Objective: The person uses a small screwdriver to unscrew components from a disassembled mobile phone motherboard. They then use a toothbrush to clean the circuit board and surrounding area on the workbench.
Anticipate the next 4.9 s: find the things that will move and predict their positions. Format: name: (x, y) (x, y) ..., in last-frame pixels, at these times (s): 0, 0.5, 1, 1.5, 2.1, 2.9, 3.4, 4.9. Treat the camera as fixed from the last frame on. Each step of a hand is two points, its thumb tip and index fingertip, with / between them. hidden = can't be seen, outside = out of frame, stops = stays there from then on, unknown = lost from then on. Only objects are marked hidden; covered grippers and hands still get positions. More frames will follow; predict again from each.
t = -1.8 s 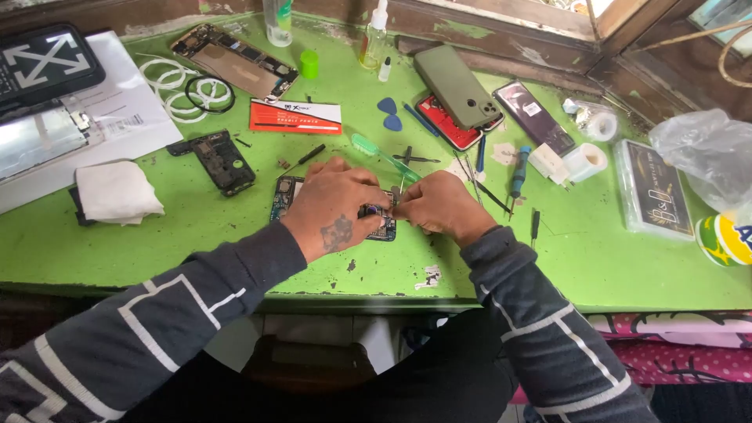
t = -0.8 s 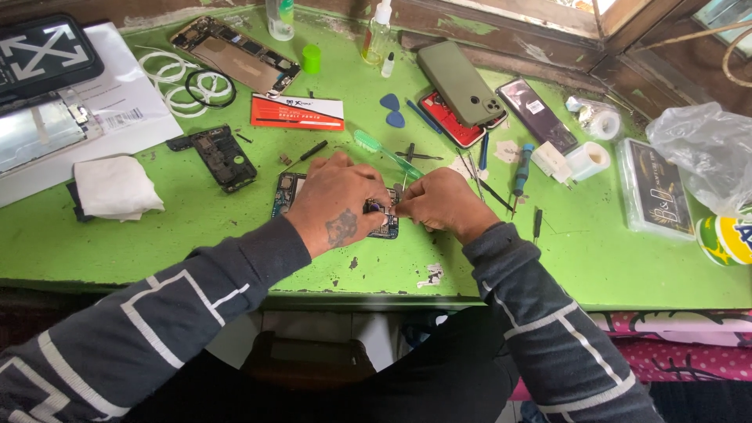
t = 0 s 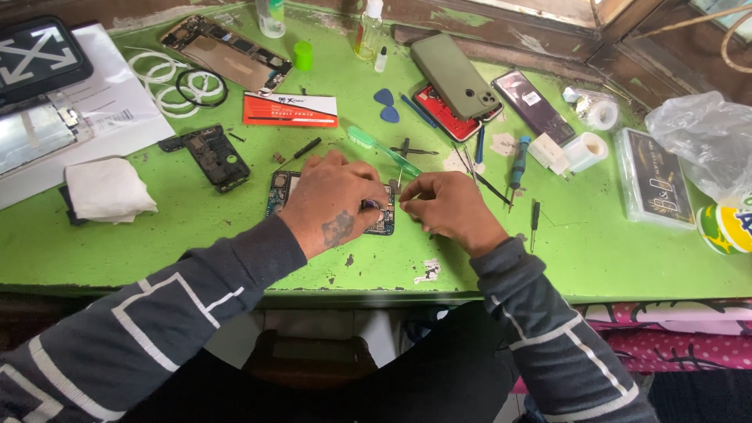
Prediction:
right hand: (409, 206)/(405, 204) (404, 209)/(397, 204) (399, 212)/(394, 204) (399, 210)/(397, 205) (405, 213)/(396, 207) (417, 167)/(412, 167) (419, 165)/(413, 164) (405, 229)/(405, 209)

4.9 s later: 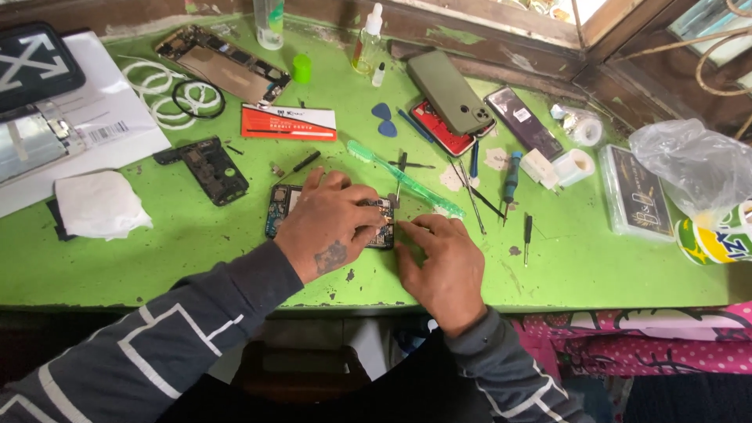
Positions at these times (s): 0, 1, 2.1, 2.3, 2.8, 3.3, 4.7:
right hand: (401, 245)/(401, 225) (400, 221)/(399, 221) (403, 218)/(397, 218) (401, 219)/(397, 219) (400, 219)/(397, 218) (400, 221)/(395, 221) (409, 217)/(399, 219)

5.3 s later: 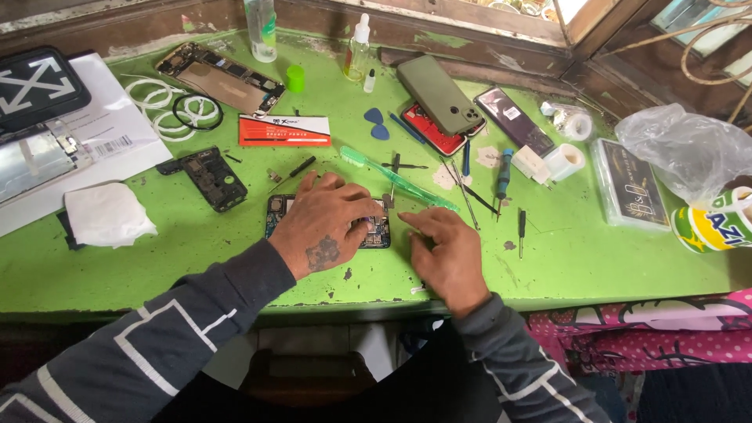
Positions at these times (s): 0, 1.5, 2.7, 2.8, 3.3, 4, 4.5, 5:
right hand: (416, 235)/(401, 215) (398, 221)/(387, 215) (414, 223)/(407, 216) (413, 224)/(406, 218) (403, 227)/(398, 222) (408, 229)/(391, 218) (411, 226)/(394, 220) (415, 229)/(396, 222)

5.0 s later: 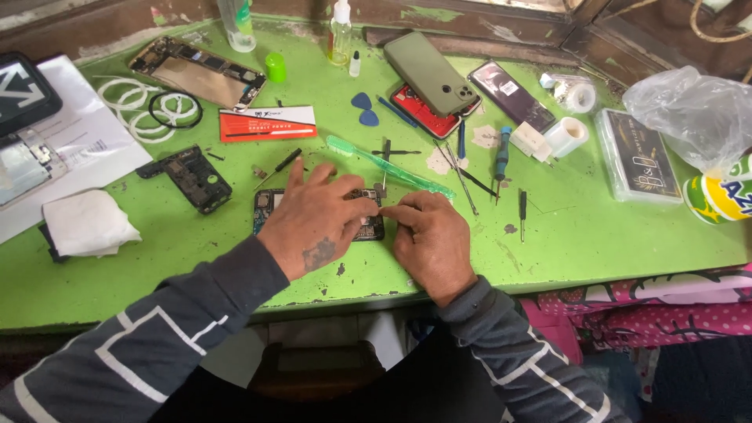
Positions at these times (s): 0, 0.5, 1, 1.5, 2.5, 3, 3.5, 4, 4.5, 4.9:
right hand: (404, 221)/(383, 215) (409, 219)/(382, 215) (404, 223)/(378, 214) (405, 226)/(378, 216) (408, 221)/(380, 217) (388, 208)/(380, 207) (377, 212)/(375, 211) stops

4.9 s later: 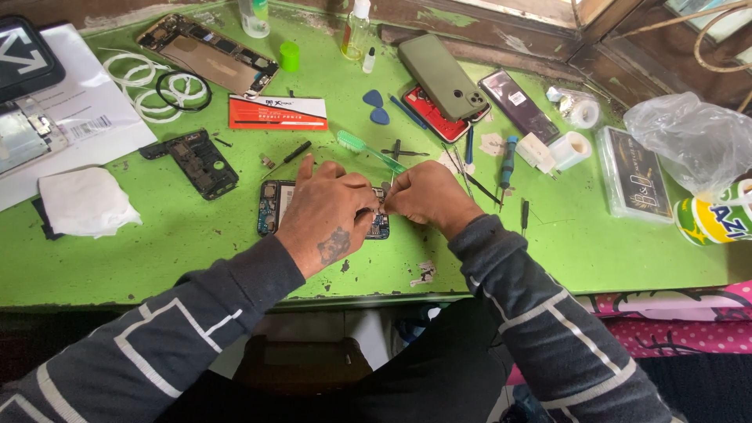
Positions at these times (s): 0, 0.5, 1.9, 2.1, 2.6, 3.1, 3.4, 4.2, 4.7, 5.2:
left hand: (370, 214)/(375, 212) (368, 215)/(374, 215) (372, 214)/(375, 212) (372, 211)/(376, 211) (372, 214)/(376, 210) (372, 214)/(377, 212) (369, 217)/(376, 216) (355, 229)/(375, 221) (361, 225)/(376, 220) (367, 212)/(382, 210)
right hand: (387, 212)/(391, 211) (390, 207)/(388, 207) (387, 207)/(392, 209) (388, 208)/(392, 210) (389, 208)/(391, 209) (389, 207)/(392, 207) (388, 210)/(389, 206) (416, 216)/(391, 215) stops

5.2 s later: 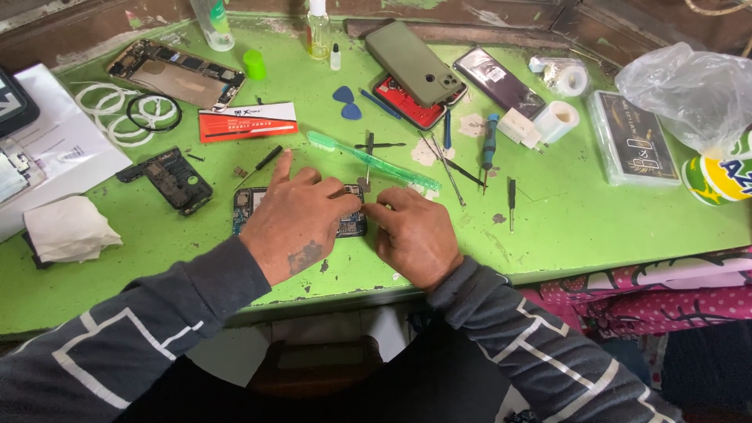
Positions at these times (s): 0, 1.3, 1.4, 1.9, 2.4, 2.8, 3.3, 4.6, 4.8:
left hand: (338, 211)/(354, 208) (342, 198)/(365, 200) (342, 195)/(362, 205) (349, 182)/(358, 195) (344, 182)/(356, 196) (343, 205)/(351, 195) (341, 217)/(345, 206) (348, 220)/(345, 212) (348, 218)/(350, 209)
right hand: (386, 216)/(361, 212) (388, 221)/(365, 214) (388, 222)/(366, 214) (389, 219)/(366, 213) (390, 216)/(367, 210) (388, 210)/(374, 206) (383, 206)/(373, 204) (362, 210)/(371, 220) (361, 210)/(370, 220)

